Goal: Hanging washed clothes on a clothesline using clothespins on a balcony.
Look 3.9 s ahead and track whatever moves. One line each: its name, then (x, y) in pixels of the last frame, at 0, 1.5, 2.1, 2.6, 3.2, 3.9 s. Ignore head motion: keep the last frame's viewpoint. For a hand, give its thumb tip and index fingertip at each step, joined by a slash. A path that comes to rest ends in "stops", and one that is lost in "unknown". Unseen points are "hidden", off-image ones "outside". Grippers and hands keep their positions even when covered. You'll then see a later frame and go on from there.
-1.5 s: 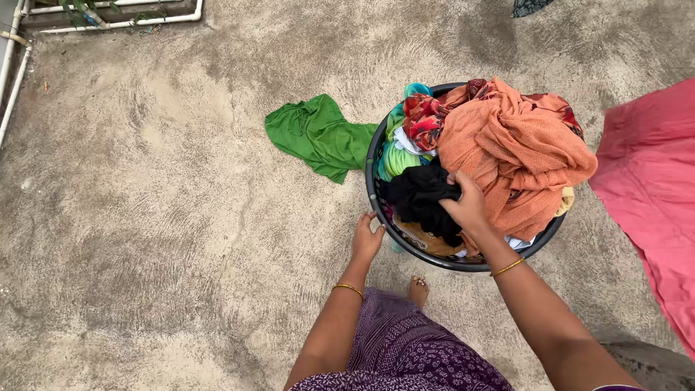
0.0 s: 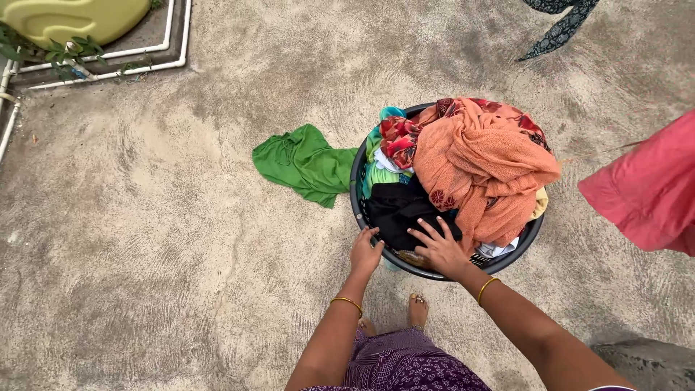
orange floral cloth: (481, 163) (461, 164) (436, 184) (430, 191) (418, 199) (394, 208)
black garment: (402, 212) (414, 223) stops
left hand: (382, 243)/(377, 230) (394, 193)/(383, 197) (383, 195)/(375, 189) (407, 210)/(394, 194) (397, 226)/(385, 195) (411, 211)/(397, 167)
right hand: (424, 256)/(420, 253) (454, 193)/(465, 168) (480, 180)/(493, 158) (472, 174)/(471, 171) (454, 184)/(456, 154) (389, 145)/(392, 114)

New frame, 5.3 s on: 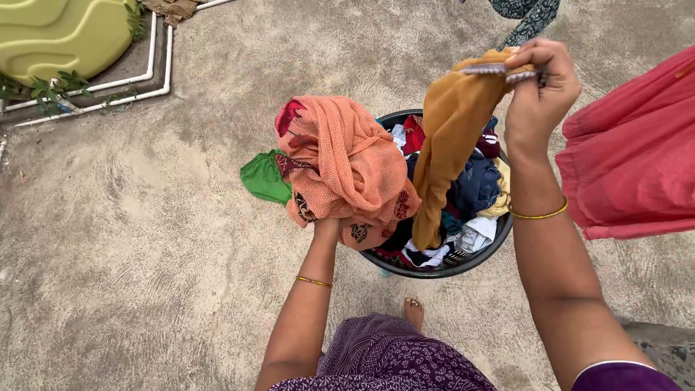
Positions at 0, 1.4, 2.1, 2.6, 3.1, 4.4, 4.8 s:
orange floral cloth: (342, 168) (368, 217) (359, 214) (353, 203) (360, 197) (372, 208) (368, 205)
mustard garment with patterned trim: (451, 130) (413, 148) stops
pale yellow shirt: (501, 190) (501, 190) (499, 189) (564, 183) (585, 160) (633, 170) (651, 200)
left hand: (397, 224)/(375, 180) (392, 259)/(384, 227) (436, 248)/(420, 204) (420, 249)/(420, 213) (427, 248)/(423, 207) (429, 257)/(421, 223) (427, 256)/(427, 233)
right hand: (517, 63)/(516, 65) (450, 224)/(470, 205) (470, 220)/(482, 201) (522, 222)/(530, 199) (550, 193)/(573, 179) (663, 207)/(678, 208) outside

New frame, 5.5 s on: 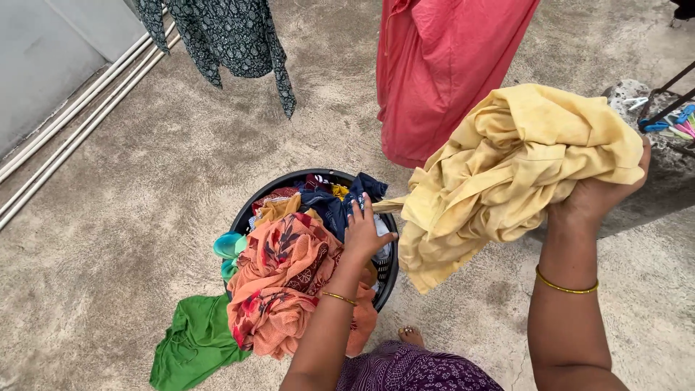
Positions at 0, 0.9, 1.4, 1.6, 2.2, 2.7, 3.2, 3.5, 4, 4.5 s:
pale yellow shirt: (510, 168) (642, 238) outside outside outside outside outside outside outside outside
navy blue garment: (339, 206) (339, 206) (431, 220) (452, 223) (452, 223) hidden hidden hidden hidden hidden
left hand: (397, 239)/(363, 192) (431, 179)/(428, 176) (653, 167)/(651, 159) (692, 173)/(688, 169) outside outside outside outside outside outside
right hand: (605, 128)/(606, 129) outside outside outside outside outside outside outside outside outside

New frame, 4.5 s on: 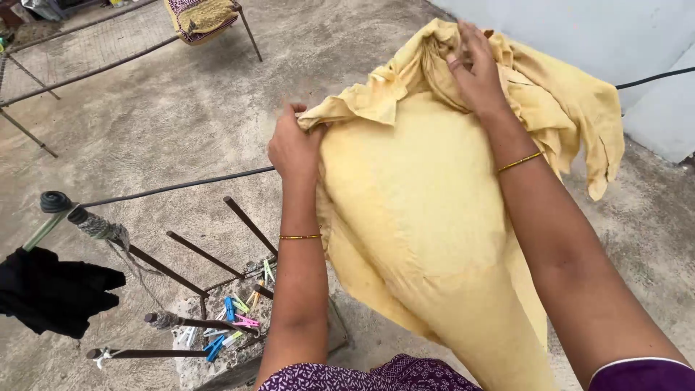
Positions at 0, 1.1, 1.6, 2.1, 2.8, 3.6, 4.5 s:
pale yellow shirt: (434, 195) (435, 250) (422, 238) (427, 248) (426, 250) (400, 256) (458, 230)
left hand: (326, 124)/(301, 110) (406, 188)/(392, 178) (406, 181)/(394, 175) (409, 185)/(394, 173) (450, 170)/(438, 145) (466, 180)/(457, 150) (477, 133)/(462, 133)
right hand: (451, 59)/(460, 20) (483, 95)/(484, 82) (484, 169)/(488, 167) (485, 87)/(493, 76) (478, 96)/(484, 80) (500, 151)/(506, 154) (574, 90)/(583, 93)

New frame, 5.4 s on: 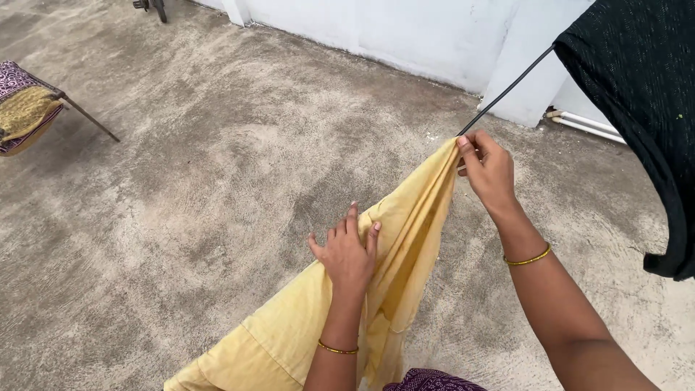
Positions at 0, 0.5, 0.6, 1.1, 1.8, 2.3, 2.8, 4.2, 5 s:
pale yellow shirt: (347, 299) (462, 246) (470, 237) stops
left hand: (376, 223)/(352, 204) (402, 200)/(381, 183) (405, 191)/(384, 176) (407, 183)/(387, 170) (372, 275)/(341, 241) (362, 310)/(327, 286) outside outside outside
right hand: (460, 140)/(458, 145) (539, 18)/(547, 28) (552, 8)/(562, 16) (483, 78)/(487, 69) (424, 171)/(418, 171) (357, 334)/(345, 305) outside outside (378, 378)/(374, 352)

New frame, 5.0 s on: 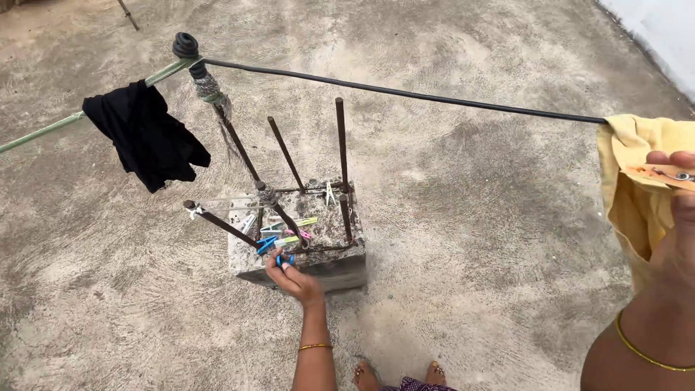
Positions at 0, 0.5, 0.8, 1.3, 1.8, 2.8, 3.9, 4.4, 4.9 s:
orange and cream clothespin: (662, 176) (632, 116) (582, 130) (590, 135) outside stops
blue clothespin: (286, 261) (588, 133) (551, 144) (590, 137) outside outside outside outside hidden
left hand: (286, 264)/(281, 248) (603, 134)/(590, 118) (555, 143)/(543, 136) (588, 135)/(576, 126) outside outside outside outside outside
right hand: (676, 191)/(683, 173) (632, 116)/(635, 96) (576, 128)/(575, 113) (578, 134)/(573, 119) outside outside outside outside outside

